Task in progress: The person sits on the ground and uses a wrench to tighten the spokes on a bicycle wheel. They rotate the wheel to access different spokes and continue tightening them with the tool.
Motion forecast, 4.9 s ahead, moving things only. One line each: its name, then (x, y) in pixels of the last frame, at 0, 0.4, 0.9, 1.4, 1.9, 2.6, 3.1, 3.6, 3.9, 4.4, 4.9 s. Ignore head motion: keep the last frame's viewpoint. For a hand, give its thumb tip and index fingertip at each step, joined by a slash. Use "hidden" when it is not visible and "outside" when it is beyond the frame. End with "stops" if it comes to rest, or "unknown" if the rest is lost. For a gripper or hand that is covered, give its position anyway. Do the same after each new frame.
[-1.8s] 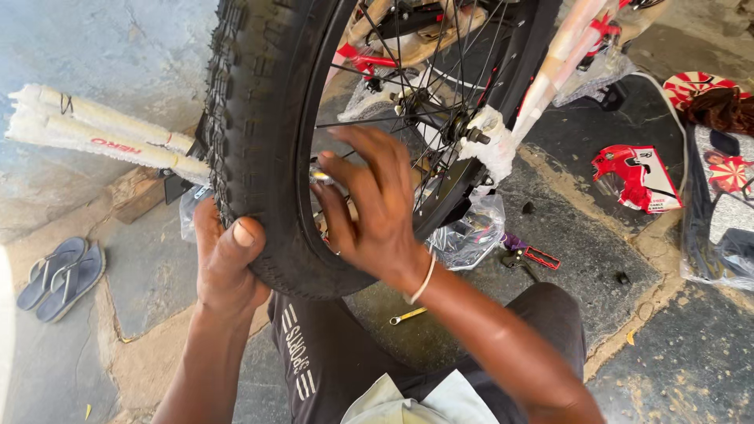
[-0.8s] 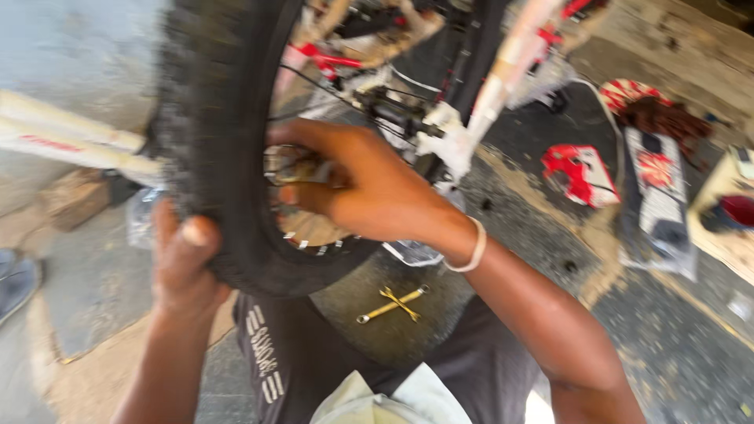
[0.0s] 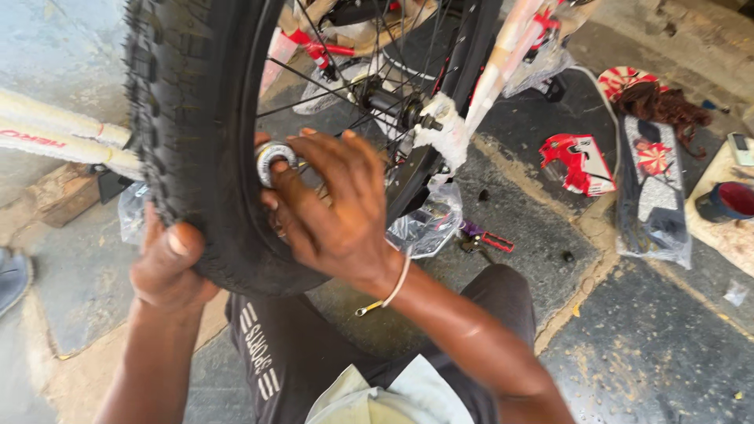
black fat-tire bicycle wheel: (312, 112) (378, 117) (367, 111) (373, 113) (359, 114) (370, 118) (328, 117) (367, 125) (375, 122) (386, 121) (362, 118)
round silver spoke wrench: (276, 163) (331, 119) (306, 157) (306, 170) (306, 177) (315, 183) (412, 131) hidden hidden hidden hidden
left hand: (187, 239)/(222, 144) (244, 190)/(257, 135) (230, 234)/(255, 166) (235, 237)/(257, 169) (236, 254)/(244, 179) (248, 253)/(256, 189) (265, 135)/(219, 86) (372, 306)/(370, 296) (372, 307)/(366, 298) (389, 121)/(379, 102) (385, 225)/(356, 185)
right hand: (276, 197)/(280, 167) (324, 149)/(337, 120) (314, 162)/(312, 137) (309, 187)/(315, 155) (321, 202)/(316, 158) (308, 193)/(313, 169) (405, 150)/(417, 144) (474, 227)/(475, 244) (447, 173)/(475, 195) (458, 169)/(485, 186) (458, 164)/(485, 186)

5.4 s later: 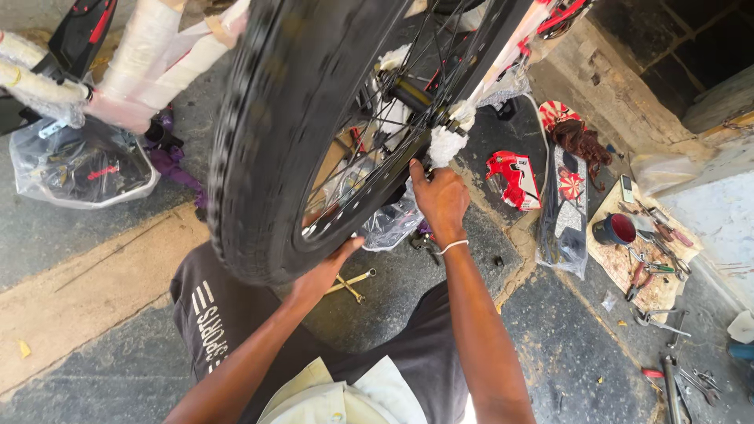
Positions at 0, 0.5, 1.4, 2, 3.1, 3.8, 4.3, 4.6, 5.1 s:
black fat-tire bicycle wheel: (359, 106) (354, 102) (347, 108) (364, 102) (357, 100) (370, 105) (366, 111) (367, 119) (374, 110)
round silver spoke wrench: hidden hidden hidden (312, 181) (324, 149) (312, 176) (302, 177) (311, 175) (365, 171)
left hand: (363, 241)/(337, 218) (323, 192)/(204, 63) (327, 272)/(309, 241) (252, 266)/(222, 186) (217, 246)/(198, 163) (230, 248)/(226, 182) (232, 242)/(234, 177) (241, 245)/(249, 169) (258, 278)/(226, 159)
right hand: (413, 162)/(430, 190) (411, 166)/(428, 192) (405, 170)/(422, 194) (309, 205)/(324, 167) (315, 173)/(329, 145) (306, 188)/(308, 152) (326, 175)/(311, 155) (309, 200)/(316, 170) (347, 184)/(387, 158)

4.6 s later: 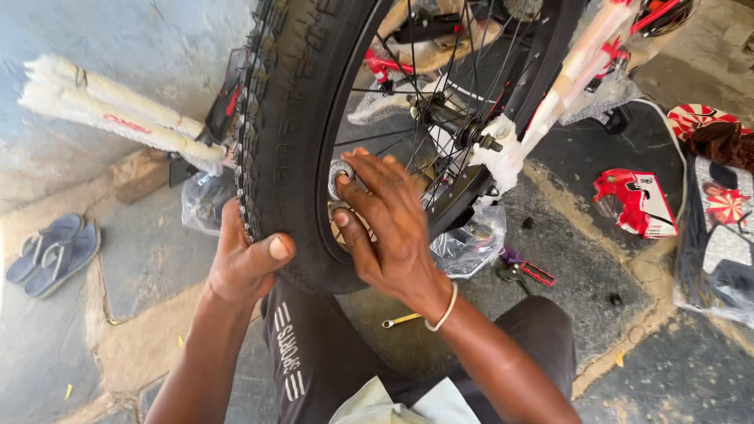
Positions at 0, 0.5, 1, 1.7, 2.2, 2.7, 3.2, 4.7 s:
black fat-tire bicycle wheel: (398, 120) (397, 110) (395, 105) (384, 102) (384, 103) (381, 102) (385, 107) (397, 107)
round silver spoke wrench: (341, 179) (388, 170) (329, 156) (324, 152) (327, 145) (321, 140) (327, 142) (342, 144)
left hand: (285, 243)/(301, 179) (292, 270)/(277, 172) (271, 233)/(294, 177) (272, 228)/(278, 161) (268, 213)/(272, 141) (265, 212)/(273, 142) (277, 218)/(289, 165) (295, 206)/(300, 137)
right hand: (343, 202)/(342, 173) (373, 184)/(407, 154) (337, 160)/(334, 124) (345, 162)/(331, 124) (355, 153)/(339, 113) (334, 152)/(334, 142) (347, 142)/(348, 119) (359, 158)/(357, 115)

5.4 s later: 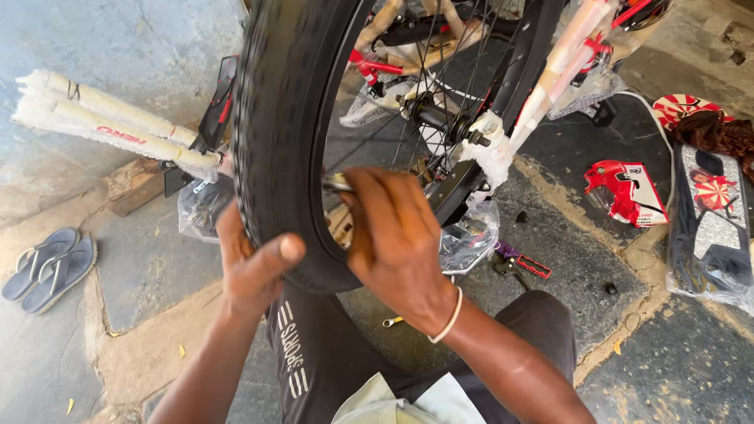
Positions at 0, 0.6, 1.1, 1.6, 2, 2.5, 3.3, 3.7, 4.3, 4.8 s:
black fat-tire bicycle wheel: (391, 118) (400, 125) (404, 125) (397, 133) (396, 132) (392, 128) (364, 139) (404, 124) (419, 117) (428, 120)
round silver spoke wrench: (337, 183) (341, 167) (341, 180) (338, 174) (346, 171) (337, 169) (337, 162) (500, 300) (504, 266) hidden
left hand: (296, 238)/(287, 168) (290, 238)/(302, 182) (289, 233)/(299, 182) (287, 230)/(292, 172) (287, 225)/(289, 172) (283, 229)/(289, 169) (293, 187)/(258, 119) (395, 283)/(389, 265) (411, 193)/(417, 191) (383, 287)/(382, 281)
right hand: (361, 198)/(356, 172) (343, 188)/(343, 143) (345, 179)/(347, 162) (344, 190)/(337, 144) (349, 172)/(355, 149) (330, 198)/(309, 147) (346, 173)/(352, 159) (503, 303)/(497, 302) (513, 249)/(505, 255) (480, 179)/(506, 204)

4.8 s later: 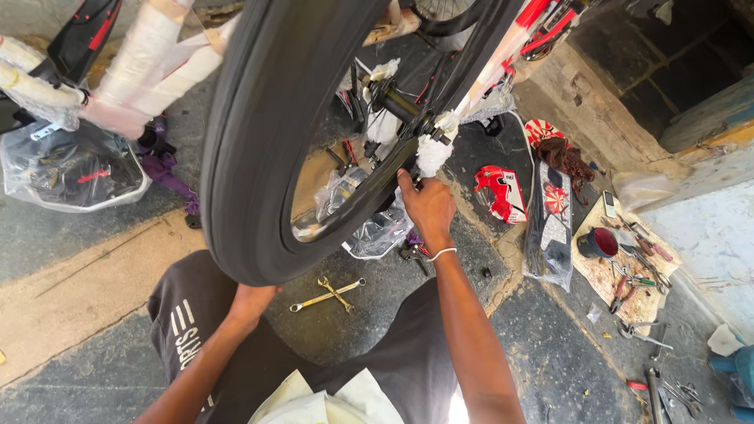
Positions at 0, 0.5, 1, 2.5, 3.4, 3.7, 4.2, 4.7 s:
black fat-tire bicycle wheel: (348, 106) (346, 116) (349, 115) (355, 115) (346, 121) (360, 118) (324, 97) (345, 105)
round silver spoke wrench: hidden hidden hidden hidden hidden hidden (344, 211) (298, 192)
left hand: (285, 274)/(283, 267) (314, 300)/(274, 256) (322, 276)/(304, 247) (287, 283)/(254, 234) (336, 273)/(320, 248) (329, 269)/(308, 242) (270, 293)/(251, 236) (207, 291)/(189, 198)
right hand: (400, 174)/(418, 199) (402, 177)/(417, 203) (402, 178)/(418, 206) (404, 178)/(419, 205) (401, 180)/(417, 206) (405, 181)/(421, 205) (345, 227)/(357, 207) (293, 210)/(311, 171)

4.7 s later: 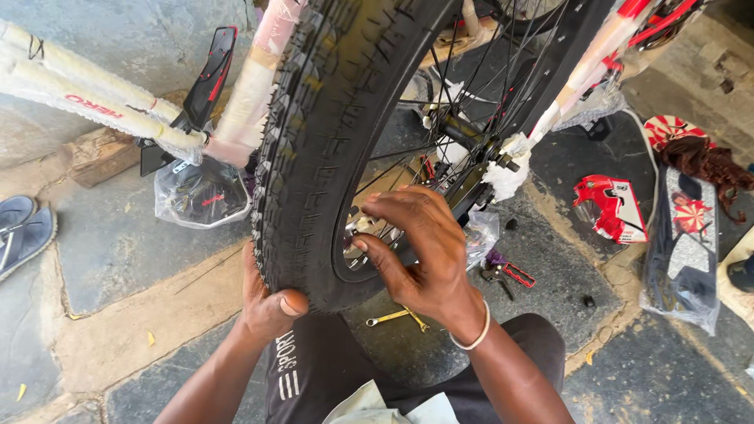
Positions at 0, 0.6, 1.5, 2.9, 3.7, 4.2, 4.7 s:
black fat-tire bicycle wheel: (418, 130) (412, 134) (418, 135) (415, 146) (406, 147) (402, 142) (423, 137)
round silver spoke wrench: (364, 224) (356, 223) (361, 228) (358, 218) (348, 229) (353, 216) (376, 215)
left hand: (290, 308)/(282, 222) (282, 302)/(285, 220) (273, 263)/(267, 211) (278, 265)/(287, 198) (258, 271)/(284, 202) (247, 265)/(261, 190) (286, 282)/(275, 199)
right hand: (360, 241)/(375, 205) (350, 232)/(359, 207) (352, 243)/(367, 205) (338, 244)/(369, 189) (344, 239)/(355, 203) (351, 227)/(364, 200) (370, 235)/(382, 213)

